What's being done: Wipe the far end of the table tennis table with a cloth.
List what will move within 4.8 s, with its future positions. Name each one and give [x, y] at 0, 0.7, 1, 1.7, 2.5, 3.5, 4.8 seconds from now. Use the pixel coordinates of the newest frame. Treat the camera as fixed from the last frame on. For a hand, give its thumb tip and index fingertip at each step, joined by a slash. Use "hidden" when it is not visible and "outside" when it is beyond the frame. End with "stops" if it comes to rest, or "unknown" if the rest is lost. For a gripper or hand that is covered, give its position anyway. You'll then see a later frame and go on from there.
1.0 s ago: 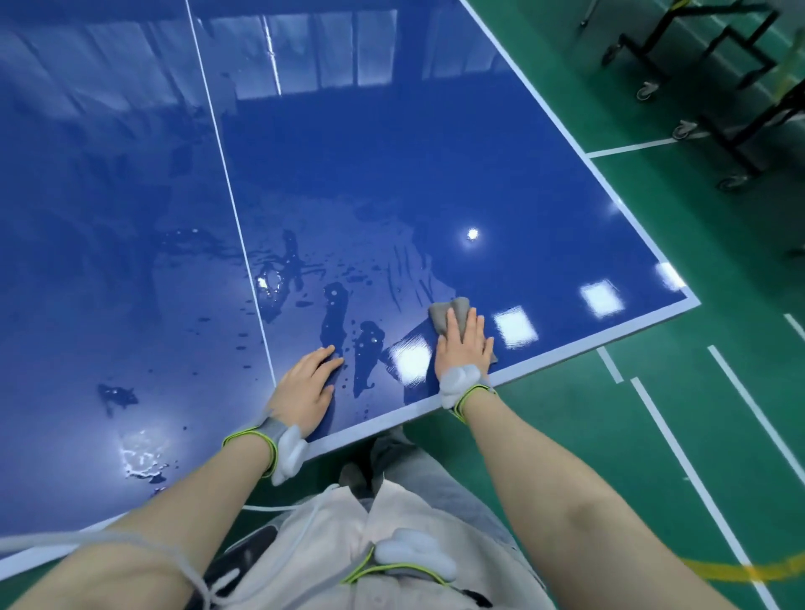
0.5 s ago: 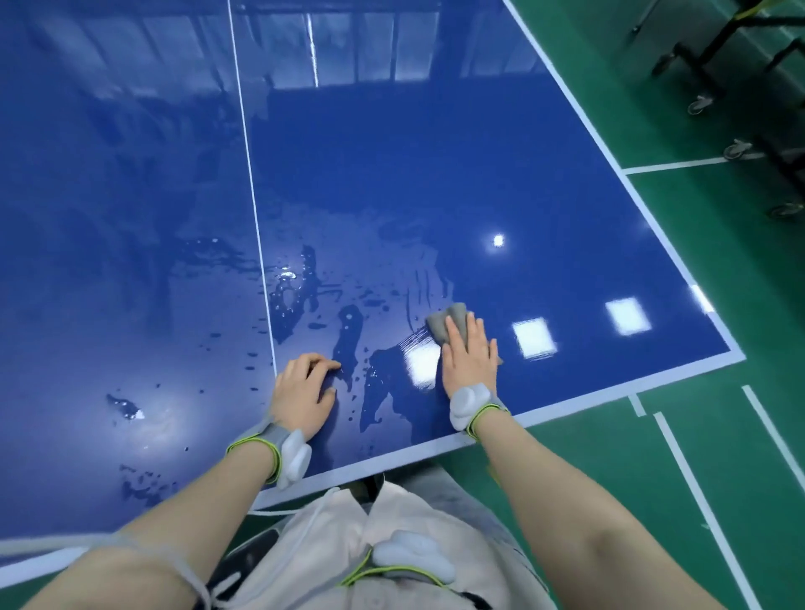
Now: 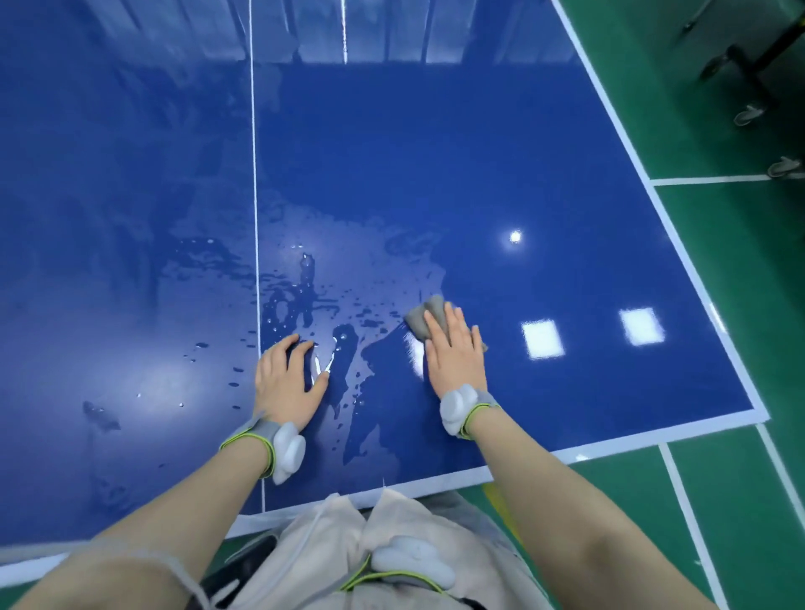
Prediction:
gray cloth: [434, 322] [428, 267] [378, 274] [378, 211] [259, 235] [301, 288] [259, 370]
left hand: [327, 371]/[309, 346] [323, 328]/[303, 311] [326, 313]/[303, 292] [328, 318]/[301, 285] [322, 316]/[301, 294] [312, 375]/[299, 336] [266, 452]/[271, 397]
right hand: [428, 339]/[425, 317] [420, 283]/[427, 256] [393, 290]/[381, 279] [376, 229]/[376, 203] [273, 250]/[249, 229] [312, 305]/[292, 279] [273, 392]/[259, 380]

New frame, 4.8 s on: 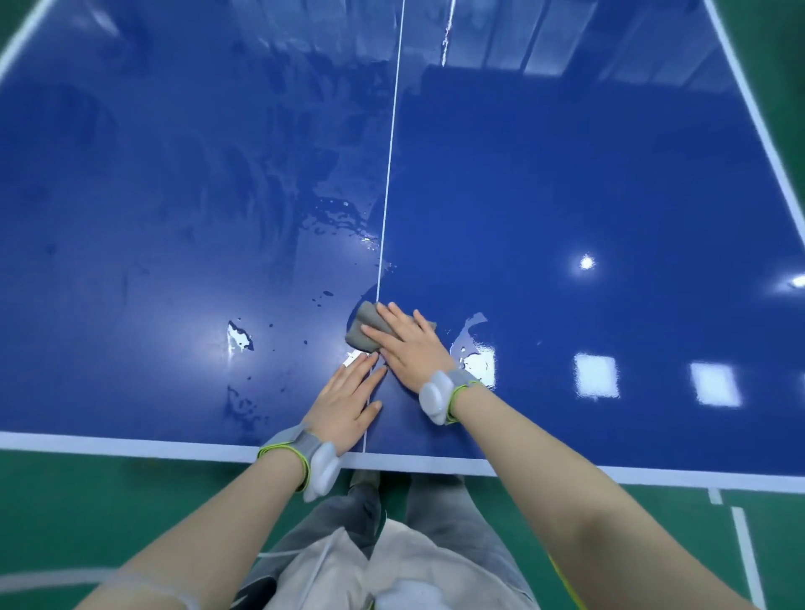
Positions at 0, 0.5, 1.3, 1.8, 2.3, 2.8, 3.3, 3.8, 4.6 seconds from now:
gray cloth: [374, 327] [407, 349] [421, 369] [376, 399] [419, 413] [437, 409] [400, 387] [396, 364] [394, 364]
left hand: [382, 399]/[382, 353] [373, 417]/[379, 363] [362, 415]/[368, 374] [350, 434]/[355, 388] [346, 436]/[356, 393] [352, 423]/[357, 390] [400, 345]/[407, 327] [396, 322]/[401, 338] [386, 327]/[396, 331]
right hand: [385, 349]/[370, 336] [415, 372]/[402, 350] [423, 406]/[417, 378] [371, 443]/[369, 420] [395, 453]/[397, 428] [447, 432]/[442, 404] [430, 355]/[395, 361] [417, 330]/[403, 341] [417, 346]/[410, 346]

